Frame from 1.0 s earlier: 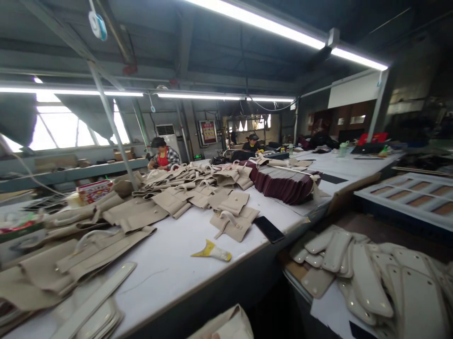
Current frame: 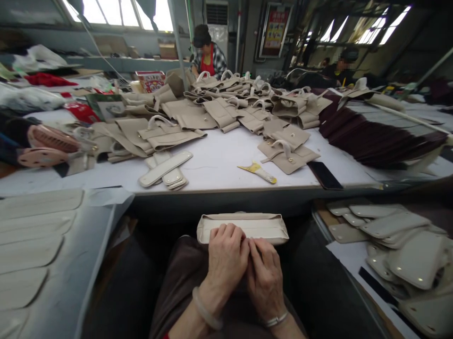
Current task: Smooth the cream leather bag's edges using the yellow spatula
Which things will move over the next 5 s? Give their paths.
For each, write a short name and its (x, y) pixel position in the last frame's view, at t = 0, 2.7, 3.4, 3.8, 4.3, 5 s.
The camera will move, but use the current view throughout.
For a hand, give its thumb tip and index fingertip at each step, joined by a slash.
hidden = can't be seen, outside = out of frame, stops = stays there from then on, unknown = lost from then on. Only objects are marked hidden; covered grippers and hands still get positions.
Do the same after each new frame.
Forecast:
yellow spatula: (258, 171) (254, 168) (272, 194) (287, 215) (289, 233) (293, 264)
left hand: (245, 238)/(244, 243) (176, 219)/(177, 223) (308, 206)/(302, 235) (309, 215)/(298, 242) (284, 233)/(302, 243) (288, 234)/(302, 234)
right hand: (251, 258)/(249, 241) (255, 173)/(258, 169) unknown

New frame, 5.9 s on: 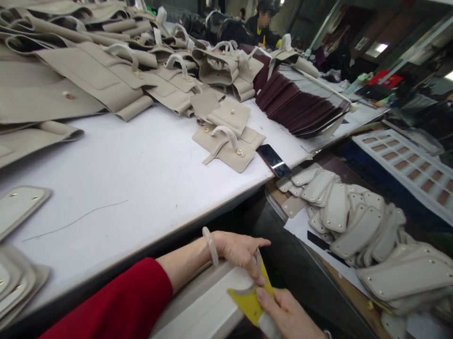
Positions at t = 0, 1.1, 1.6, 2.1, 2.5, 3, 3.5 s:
cream leather bag: (204, 303) (202, 320) (214, 319) (210, 311) (207, 317) (211, 322) (212, 320)
yellow spatula: (258, 306) (247, 242) (233, 248) (244, 241) (277, 275) (262, 249) (263, 248)
left hand: (267, 297)/(269, 240) (253, 268)/(247, 267) (254, 268)/(245, 281) (256, 272)/(245, 276) (257, 273)/(235, 240) (255, 268)/(239, 231) (254, 264)/(247, 260)
right hand: (256, 289)/(254, 316) (236, 243)/(227, 261) (247, 253)/(235, 256) (242, 244)/(247, 259) (275, 275)/(272, 276) (242, 240)/(251, 238) (242, 239)/(251, 237)

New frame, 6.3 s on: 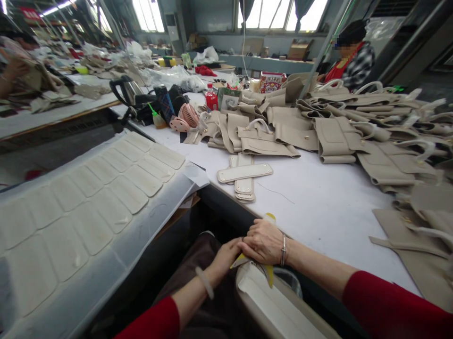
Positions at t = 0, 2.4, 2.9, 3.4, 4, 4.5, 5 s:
yellow spatula: (262, 254) outside (234, 316) (235, 317) (244, 320) (252, 325) (356, 254)
right hand: (239, 246)/(251, 249) outside/(242, 327) (237, 296)/(225, 284) (240, 293)/(223, 289) (247, 294)/(223, 308) (255, 312)/(228, 317) (356, 264)/(350, 260)

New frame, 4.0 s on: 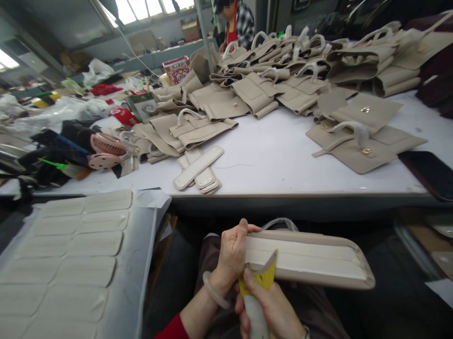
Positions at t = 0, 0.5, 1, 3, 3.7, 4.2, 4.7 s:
cream leather bag: (304, 259) (322, 262) (311, 266) (285, 270) stops
yellow spatula: (258, 287) (266, 285) (307, 172) (304, 171) stops
studded leather base panel: hidden hidden hidden outside hidden hidden (370, 294)
left hand: (244, 220)/(261, 232) (268, 220)/(261, 234) (243, 247)/(238, 224) unknown
right hand: (245, 267)/(235, 294) (257, 275)/(243, 296) (307, 180)/(305, 180) outside unknown

